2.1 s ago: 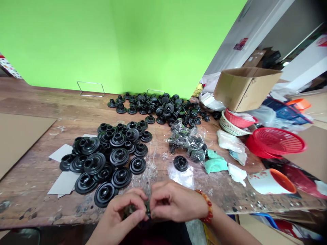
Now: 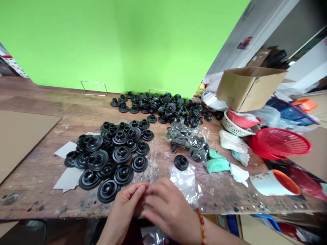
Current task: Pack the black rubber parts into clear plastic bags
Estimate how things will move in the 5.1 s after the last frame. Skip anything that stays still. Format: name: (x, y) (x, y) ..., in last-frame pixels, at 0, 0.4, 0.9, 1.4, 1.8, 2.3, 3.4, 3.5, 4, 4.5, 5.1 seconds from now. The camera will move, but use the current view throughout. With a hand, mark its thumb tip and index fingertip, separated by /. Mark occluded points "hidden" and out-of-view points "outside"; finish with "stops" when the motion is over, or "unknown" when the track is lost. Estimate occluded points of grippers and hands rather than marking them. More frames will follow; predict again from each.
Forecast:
black rubber disc: (139, 163) (139, 163) (137, 164) (142, 163) (146, 189) (145, 203) (181, 128) stops
clear plastic bag: (151, 221) (142, 209) (131, 197) (140, 195) (147, 212) (145, 217) (183, 129) stops
black rubber disc: (143, 149) (143, 149) (143, 149) (143, 149) (143, 149) (143, 149) (143, 149) (143, 149) (143, 149) (141, 148) (148, 174)
clear plastic bag: hidden hidden hidden hidden (182, 179) (182, 179) (183, 184) (181, 184) (178, 184) (133, 212) (142, 212)
left hand: (149, 187)/(151, 189) (137, 187)/(139, 197) (127, 185)/(128, 193) (140, 195)/(143, 200) (140, 185)/(140, 189) (140, 189)/(139, 193) (142, 184)/(142, 182) (143, 184)/(143, 182) (148, 186)/(152, 181) (132, 182)/(137, 194) (137, 186)/(134, 192)
right hand: (143, 212)/(142, 203) (137, 192)/(142, 195) (143, 164)/(138, 167) (142, 159)/(145, 162) (142, 177)/(145, 184) (150, 185)/(151, 187) (180, 168)/(184, 170) (179, 176)/(184, 173) (174, 186)/(174, 193) (143, 150)/(141, 142) (134, 201)/(135, 188)

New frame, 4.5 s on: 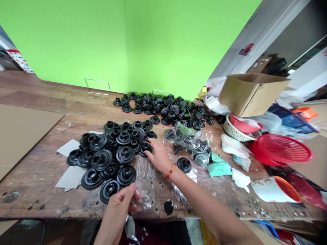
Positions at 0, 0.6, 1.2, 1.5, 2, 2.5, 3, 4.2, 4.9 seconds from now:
black rubber disc: (145, 149) (152, 176) (152, 176) (152, 175) (152, 182) (147, 192) (145, 210) (185, 132) (185, 132)
clear plastic bag: (137, 214) (146, 215) (158, 220) (152, 215) (153, 216) (145, 210) (144, 212) (186, 132) (186, 132)
left hand: (137, 184)/(141, 196) (143, 188)/(139, 193) (142, 196)/(141, 207) (145, 196)/(145, 200) (149, 192)/(150, 196) (144, 185)/(141, 190) (143, 194)/(141, 201) (147, 189)/(146, 188) (148, 187)/(149, 186)
right hand: (147, 151)/(145, 143) (140, 203)/(140, 189) (160, 174)/(162, 193) (157, 175)/(148, 173) (151, 183)/(155, 180) (152, 195)/(155, 194) (152, 213)/(158, 208) (184, 177)/(183, 179) (193, 170)/(190, 178)

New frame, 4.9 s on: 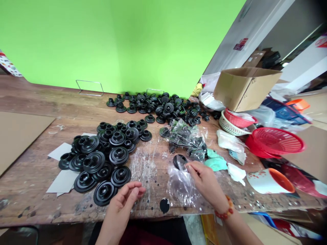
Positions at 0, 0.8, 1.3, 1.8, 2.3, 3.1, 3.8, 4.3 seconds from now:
black rubber disc: (146, 136) (144, 137) (144, 168) (144, 168) (145, 168) (146, 187) (140, 201) (148, 175)
clear plastic bag: (182, 185) (139, 215) (144, 222) (151, 221) (147, 213) (149, 217) (140, 217) (149, 184)
left hand: (141, 187)/(143, 186) (134, 189)/(137, 195) (141, 192)/(141, 199) (134, 194)/(136, 215) (141, 195)/(141, 199) (141, 190)/(140, 195) (134, 189)/(132, 195) (131, 189)/(128, 182)
right hand: (186, 167)/(184, 176) (146, 139)/(143, 134) (137, 193)/(136, 189) (162, 200)/(165, 208) (149, 167)/(140, 166) (145, 179)/(148, 190) (147, 200)/(148, 197) (150, 170)/(153, 169)

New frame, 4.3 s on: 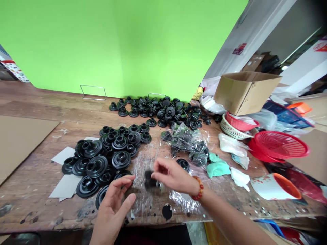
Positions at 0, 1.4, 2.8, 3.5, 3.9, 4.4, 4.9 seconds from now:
black rubber disc: (144, 128) (144, 128) (144, 128) (151, 165) (149, 167) stops
clear plastic bag: (184, 197) (184, 197) (184, 197) (187, 191) (192, 192) (158, 212) (144, 211)
black rubber disc: (145, 138) (145, 138) (145, 138) (140, 158) stops
black rubber disc: (151, 123) (151, 123) (146, 146) stops
left hand: (134, 194)/(131, 186) (177, 164)/(168, 145) (150, 178)/(155, 172) (154, 167)/(159, 160) (159, 194)/(163, 198) (153, 192)/(151, 209) (132, 183)/(132, 201)

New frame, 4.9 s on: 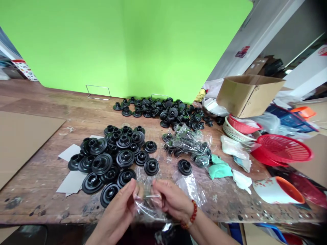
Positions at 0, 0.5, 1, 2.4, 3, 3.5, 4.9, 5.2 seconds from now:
black rubber disc: (151, 166) (151, 163) (151, 182) (169, 126) stops
clear plastic bag: (151, 206) (143, 201) (153, 212) (170, 129) (168, 124) stops
black rubber disc: (142, 158) (142, 158) (142, 158) (142, 158) (142, 158) (142, 158) (146, 161) (149, 176)
clear plastic bag: (192, 189) (192, 189) (192, 189) (192, 189) (185, 192) (164, 211) (148, 192) (147, 201)
left hand: (137, 180)/(137, 198) (141, 187)/(141, 192) (151, 189)/(152, 192) (156, 190)/(157, 190) (159, 190)/(160, 190) (161, 187)/(162, 181) (148, 194)/(149, 201) (151, 196)/(155, 196)
right hand: (155, 179)/(160, 197) (154, 165)/(148, 161) (150, 177)/(153, 183) (173, 127)/(172, 131) (181, 187)/(182, 180) (162, 204)/(157, 202) (149, 160)/(153, 159) (151, 174)/(159, 173)

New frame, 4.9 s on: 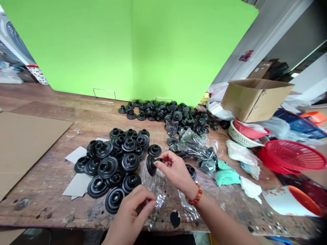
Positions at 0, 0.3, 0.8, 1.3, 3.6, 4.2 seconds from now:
black rubber disc: (152, 165) (155, 182) (162, 186) (165, 192) (156, 211) (167, 219)
clear plastic bag: (155, 197) (155, 208) (167, 213) (168, 211) (164, 222) (171, 224)
left hand: (155, 200)/(155, 208) (158, 202)/(161, 203) (163, 203)/(165, 207) (159, 190)/(158, 195) (158, 191)/(153, 190) (157, 190)/(156, 199)
right hand: (155, 164)/(159, 164) (157, 179)/(166, 178) (164, 178)/(172, 181) (161, 182)/(170, 186) (162, 193)/(164, 194) (172, 240)/(181, 237)

